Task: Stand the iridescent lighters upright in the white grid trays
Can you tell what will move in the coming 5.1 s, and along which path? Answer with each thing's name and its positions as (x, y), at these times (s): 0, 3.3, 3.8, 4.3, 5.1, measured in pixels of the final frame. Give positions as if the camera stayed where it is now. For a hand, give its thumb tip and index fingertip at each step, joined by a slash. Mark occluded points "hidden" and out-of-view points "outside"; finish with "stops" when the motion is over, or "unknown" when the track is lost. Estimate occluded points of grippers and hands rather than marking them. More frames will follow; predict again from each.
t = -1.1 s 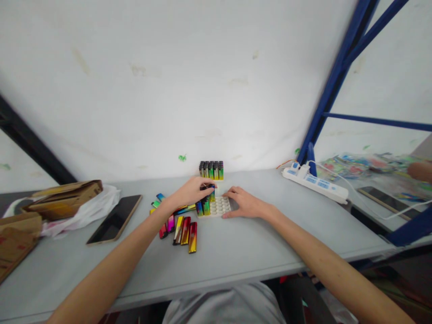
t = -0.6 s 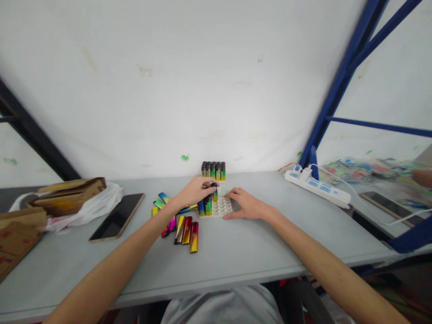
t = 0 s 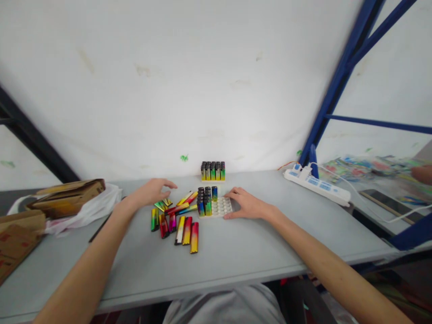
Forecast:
left hand: (174, 193)/(177, 190) (193, 185)/(191, 184) (194, 185)/(190, 188) (190, 179)/(190, 180) (188, 175)/(189, 185)

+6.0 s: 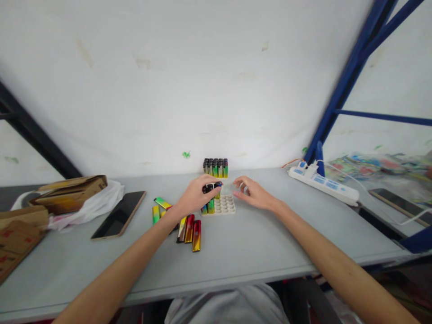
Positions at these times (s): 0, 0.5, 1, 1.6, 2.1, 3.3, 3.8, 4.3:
left hand: (222, 187)/(223, 185) (218, 192)/(221, 190) (219, 192)/(220, 189) (218, 190)/(219, 189) (198, 187)/(198, 188) (191, 176)/(190, 175) (190, 174)/(187, 179) (182, 172)/(182, 188)
right hand: (234, 193)/(235, 186) (233, 197)/(231, 194) (233, 197)/(231, 196) stops

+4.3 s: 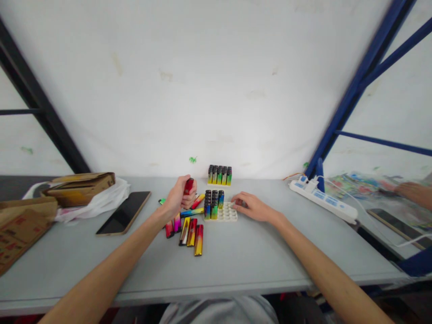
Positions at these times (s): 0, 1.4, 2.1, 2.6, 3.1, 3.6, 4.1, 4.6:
red-gold iridescent lighter: (188, 187) (220, 199) (219, 201) stops
silver-gold iridescent lighter: (191, 201) (191, 201) (191, 201) (191, 201) (191, 201) (192, 189) (193, 187) (196, 190)
left hand: (191, 176)/(189, 192) (224, 191)/(221, 190) (221, 203)/(220, 203) (208, 188)/(208, 186) (195, 199)/(190, 199) (197, 189)/(194, 187) (195, 176)/(194, 189) (199, 180)/(201, 193)
right hand: (233, 207)/(231, 204) (227, 227)/(226, 205) stops

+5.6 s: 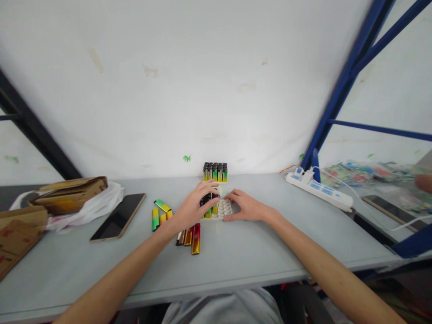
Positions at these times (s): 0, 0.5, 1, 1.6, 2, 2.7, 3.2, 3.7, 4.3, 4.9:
red-gold iridescent lighter: (192, 203) (192, 203) (192, 203) (193, 189) (188, 179) (184, 185) (187, 185) (186, 185) (214, 206) (214, 209)
left hand: (218, 199)/(220, 198) (217, 203)/(217, 202) (192, 192)/(190, 194) (196, 191)/(194, 193) (193, 178)/(191, 176) (190, 174)/(185, 188) (196, 185)/(187, 194) (195, 178)/(191, 182) (220, 206)/(221, 202) (217, 202)/(217, 209)

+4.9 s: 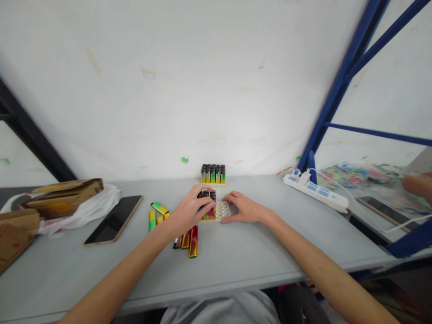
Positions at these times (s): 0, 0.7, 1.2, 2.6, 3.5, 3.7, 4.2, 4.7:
blue-gold iridescent lighter: (183, 215) (183, 215) (187, 213) (180, 190) (220, 186) (221, 190) (219, 196) (219, 197)
left hand: (214, 204)/(214, 211) (191, 187)/(191, 189) (191, 213)/(186, 211) (185, 182)/(183, 194) (223, 181)/(222, 181) (226, 190)/(224, 188) (222, 193)/(219, 194) (196, 198)/(193, 196)

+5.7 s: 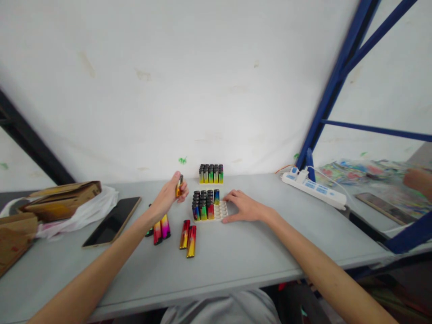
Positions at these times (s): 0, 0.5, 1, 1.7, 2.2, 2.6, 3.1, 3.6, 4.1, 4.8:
silver-gold iridescent lighter: (180, 185) (183, 196) (182, 190) (217, 196) (217, 199) stops
red-gold iridescent lighter: (184, 234) (184, 234) (184, 234) (184, 234) (184, 234) (184, 234) (185, 234) (179, 187) (181, 194) (185, 191)
left hand: (182, 171)/(182, 191) (187, 184)/(183, 203) (182, 177)/(191, 187) (221, 194)/(223, 192) (224, 197)/(223, 198) (218, 191)/(223, 186) (190, 225)/(189, 220) (186, 184)/(184, 182) (185, 185)/(182, 200) (193, 182)/(193, 187)

